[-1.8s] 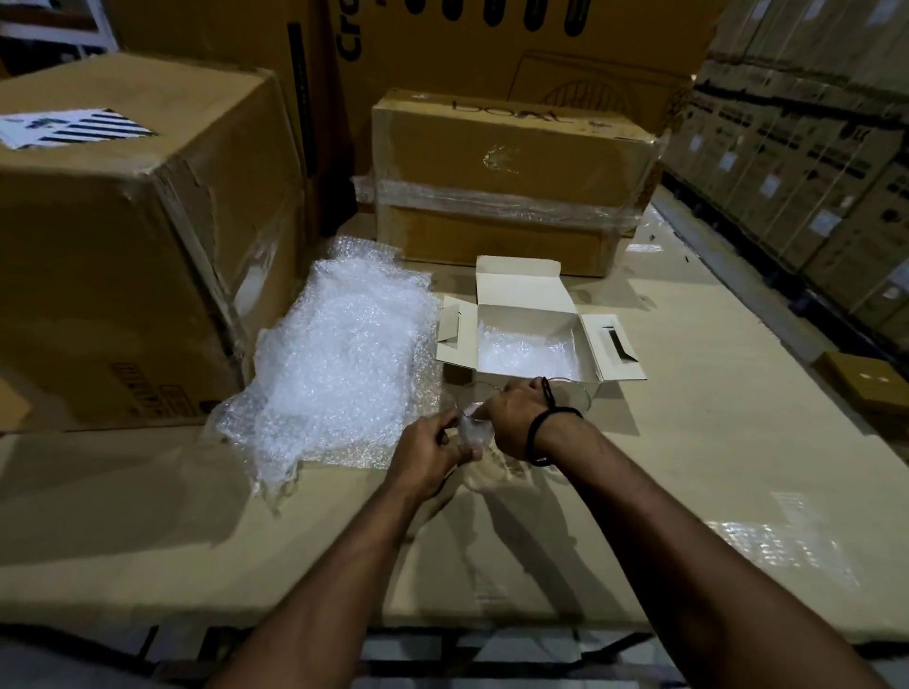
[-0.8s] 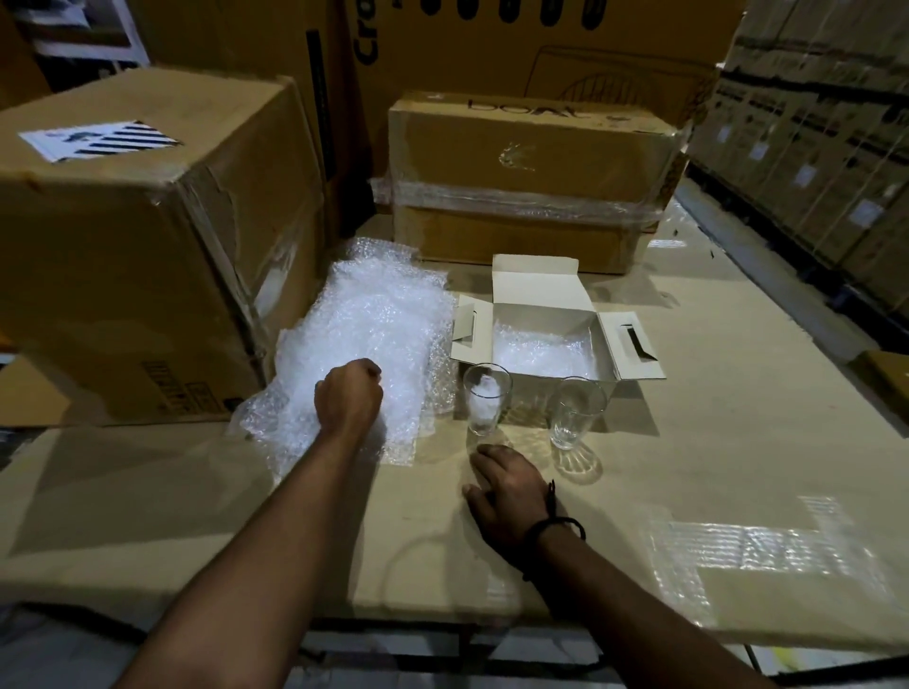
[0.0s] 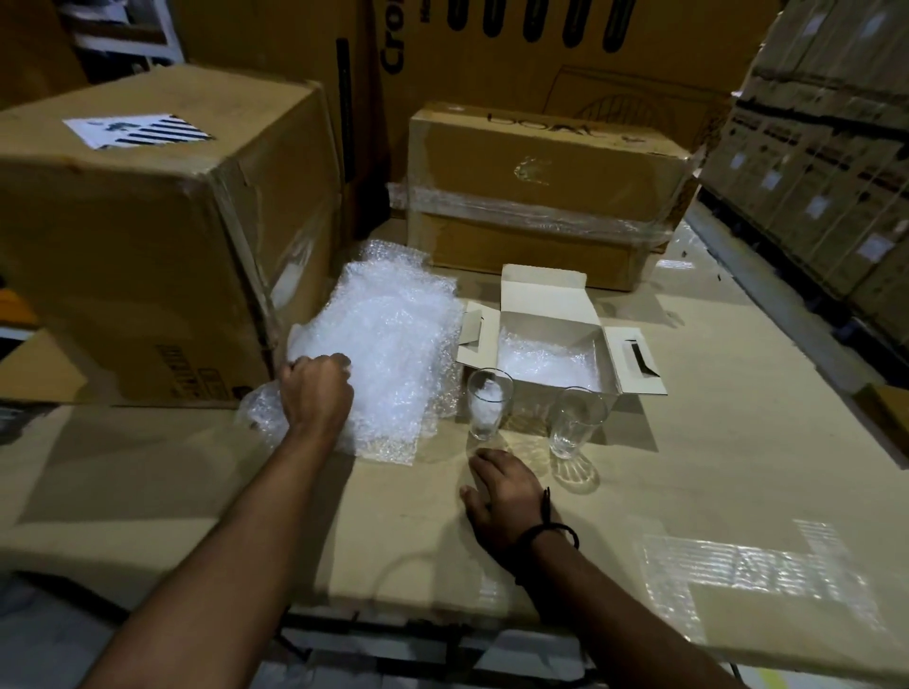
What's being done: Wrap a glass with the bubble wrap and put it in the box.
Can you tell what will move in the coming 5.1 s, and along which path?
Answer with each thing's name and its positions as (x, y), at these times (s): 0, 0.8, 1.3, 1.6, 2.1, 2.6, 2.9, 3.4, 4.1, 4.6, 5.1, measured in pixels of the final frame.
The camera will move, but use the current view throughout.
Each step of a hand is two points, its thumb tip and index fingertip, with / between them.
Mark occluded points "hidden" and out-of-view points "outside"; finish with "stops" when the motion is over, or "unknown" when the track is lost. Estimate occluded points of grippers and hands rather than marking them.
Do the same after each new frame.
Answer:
bubble wrap sheet: (362, 362) (389, 415) (506, 503) (529, 512) (512, 534) (522, 536) (515, 523) (522, 507) (498, 521) (515, 511) (535, 477)
left hand: (332, 381)/(343, 368) (393, 517)/(422, 515) (465, 473)/(443, 428) (466, 479)/(468, 462) (431, 475)/(455, 446) (453, 481)/(452, 442) (445, 462)/(448, 438) (481, 510)/(459, 414) (488, 501)/(478, 482) (471, 508)/(484, 496) (478, 442)/(479, 410)
right hand: (465, 487)/(474, 465) (421, 434)/(437, 408) (558, 453)/(541, 456) (589, 466)/(571, 458) (570, 530)/(550, 526) (594, 503)/(575, 461) (575, 512)/(589, 510) (593, 489)/(573, 494) (527, 524)/(527, 500) (534, 502)/(525, 465) (563, 475)/(549, 474)

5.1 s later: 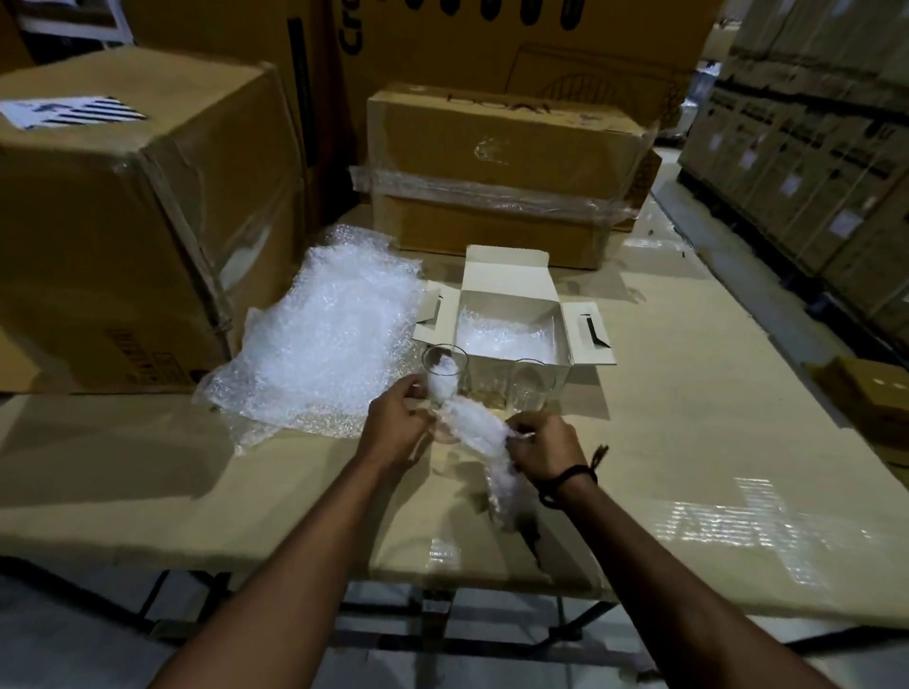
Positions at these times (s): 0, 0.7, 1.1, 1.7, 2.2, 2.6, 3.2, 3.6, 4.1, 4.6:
clear drinking glass: (443, 378) (427, 401) (428, 410) (432, 406) (432, 404) (431, 410) (431, 404) (429, 403) (429, 393) (493, 317)
bubble wrap sheet: (486, 446) (481, 378) (414, 373) (423, 375) (427, 384) (428, 400) (426, 391) (426, 401) (430, 386) (495, 307)
small bubble wrap wad: (443, 378) (427, 403) (428, 414) (432, 414) (431, 414) (429, 419) (430, 414) (428, 415) hidden hidden
left hand: (432, 416)/(433, 386) (445, 439)/(426, 395) (445, 429)/(425, 398) (447, 429)/(424, 402) (444, 430)/(427, 399) (446, 428)/(428, 391) (446, 429)/(428, 395) (445, 428)/(429, 390) (446, 433)/(433, 394) (466, 373)/(459, 365)
right hand: (512, 443)/(499, 443) (487, 398)/(487, 390) (443, 387)/(427, 383) (459, 372)/(430, 350) (451, 385)/(425, 376) (435, 382)/(431, 385) (454, 396)/(420, 392) (445, 396)/(411, 390) (418, 392)/(426, 388) (487, 303)/(505, 310)

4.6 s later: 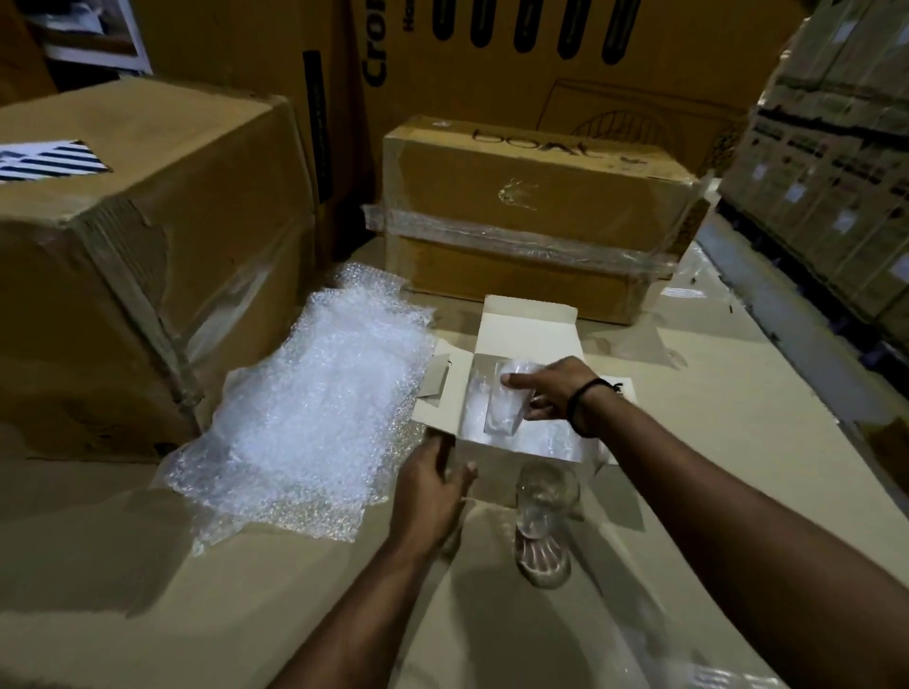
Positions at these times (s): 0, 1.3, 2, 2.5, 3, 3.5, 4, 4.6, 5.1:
clear drinking glass: (543, 500) (487, 491) (468, 490) stops
bubble wrap sheet: (511, 385) (494, 393) stops
bubble wrap sheet: hidden hidden hidden hidden (323, 428) (336, 477) (438, 592) (629, 565) (619, 621)
left hand: (471, 465)/(465, 453) (363, 448)/(351, 420) (332, 455)/(335, 447) (374, 454)/(364, 428) (308, 432)/(309, 422) (335, 550)/(340, 553) (457, 630)/(461, 603) (648, 623)/(626, 541) (630, 563)/(613, 524)
right hand: (501, 384)/(523, 389) (461, 507)/(500, 441) (453, 545)/(481, 485) (457, 554)/(499, 501) (459, 554)/(494, 511) (367, 467)/(371, 488) (520, 520)/(505, 488) (713, 568)/(696, 545) (710, 536)/(670, 517)

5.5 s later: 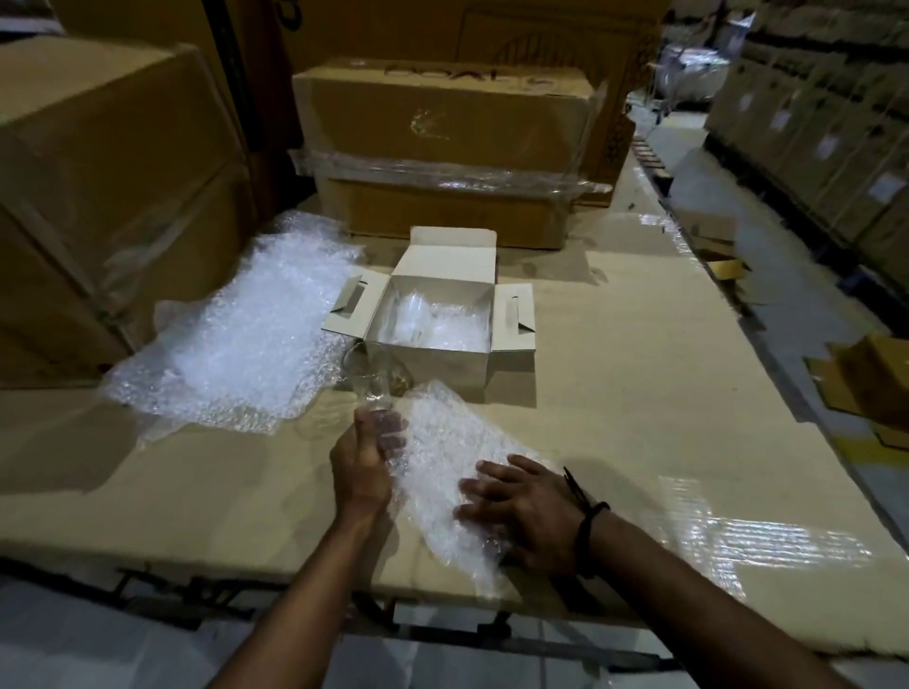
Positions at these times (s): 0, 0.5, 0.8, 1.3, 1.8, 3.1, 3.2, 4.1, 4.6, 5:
bubble wrap sheet: (452, 480) (462, 488) (471, 482) (467, 428) (458, 459) (424, 320) (407, 313) (376, 363) (381, 381) (380, 379)
left hand: (368, 407)/(395, 417) (410, 471)/(423, 433) (431, 465)/(427, 438) (431, 481)/(435, 410) (442, 486)/(450, 462) (391, 407)/(373, 388) stops
right hand: (483, 551)/(453, 506) (480, 491)/(480, 432) (493, 474)/(513, 407) (537, 435)/(519, 424) (466, 465)/(479, 443) (436, 350)/(431, 330) (411, 346)/(409, 323) (374, 350)/(365, 353) (381, 361)/(352, 355) (387, 362)/(360, 357)

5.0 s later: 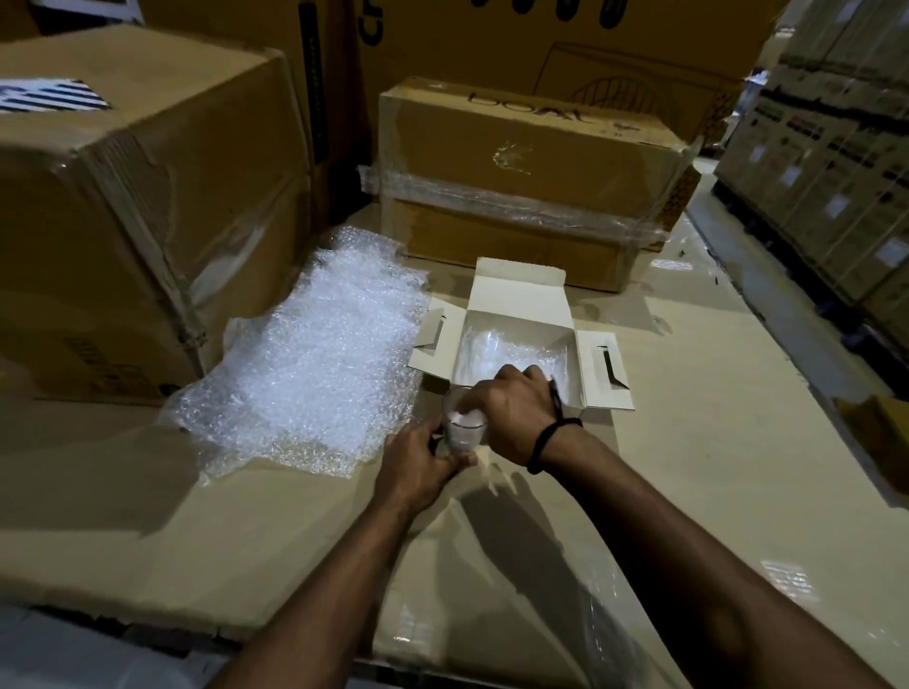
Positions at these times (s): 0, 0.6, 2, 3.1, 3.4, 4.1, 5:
bubble wrap sheet: hidden hidden (325, 403) (653, 510) (636, 513) (562, 496) (544, 485)
left hand: (482, 456)/(458, 430) (473, 456)/(466, 420) (289, 462)/(298, 465) (588, 517)/(604, 496) (613, 545)/(610, 510) (503, 503)/(518, 453) (531, 511)/(538, 493)
right hand: (487, 414)/(454, 403) (486, 437)/(464, 412) (365, 416)/(396, 397) (702, 509)/(714, 522) (686, 510)/(724, 500) (541, 545)/(545, 514) (564, 543)/(572, 517)

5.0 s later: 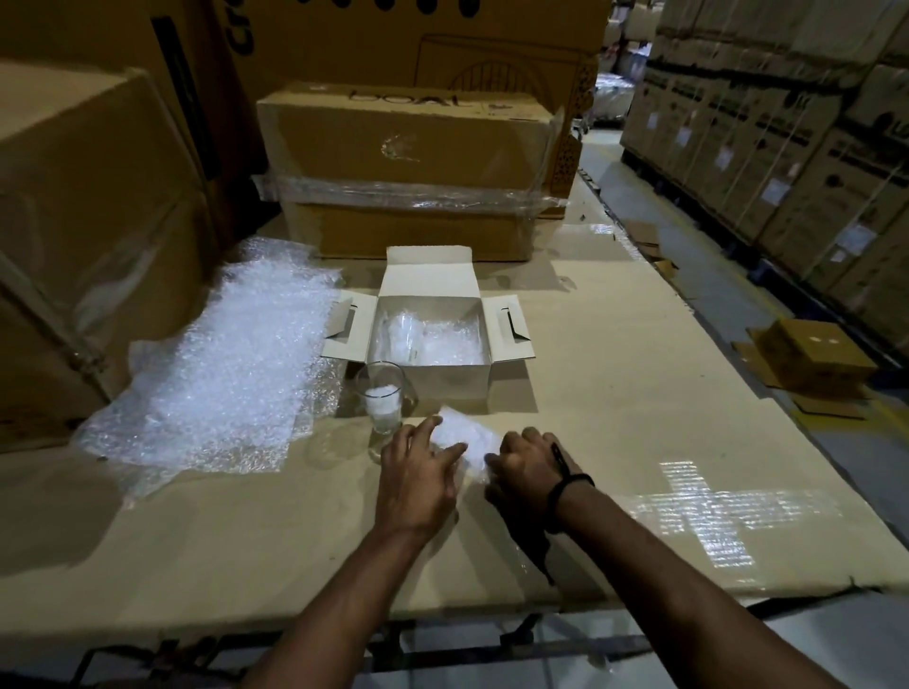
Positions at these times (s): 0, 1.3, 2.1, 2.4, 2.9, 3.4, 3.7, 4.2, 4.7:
clear drinking glass: (382, 399) (382, 398) (383, 401) (386, 401) (389, 400) (387, 397) (386, 399) (382, 388) (449, 322)
bubble wrap sheet: (464, 439) (405, 354) (370, 372) (379, 386) (376, 386) (374, 381) (374, 388) (380, 379) (446, 317)
left hand: (455, 463)/(461, 448) (399, 426)/(381, 394) (394, 419)/(376, 395) (396, 419)/(379, 399) (396, 421)/(380, 395) (395, 420)/(379, 403) (393, 423)/(380, 399) (366, 430)/(373, 394) (384, 406)/(372, 347)
right hand: (486, 485)/(495, 462) (428, 375)/(425, 353) (368, 376)/(359, 348) (387, 376)/(393, 388) (395, 388)/(371, 377) (401, 391)/(365, 390) (393, 390)/(361, 384) (358, 397)/(380, 365) (449, 341)/(437, 293)

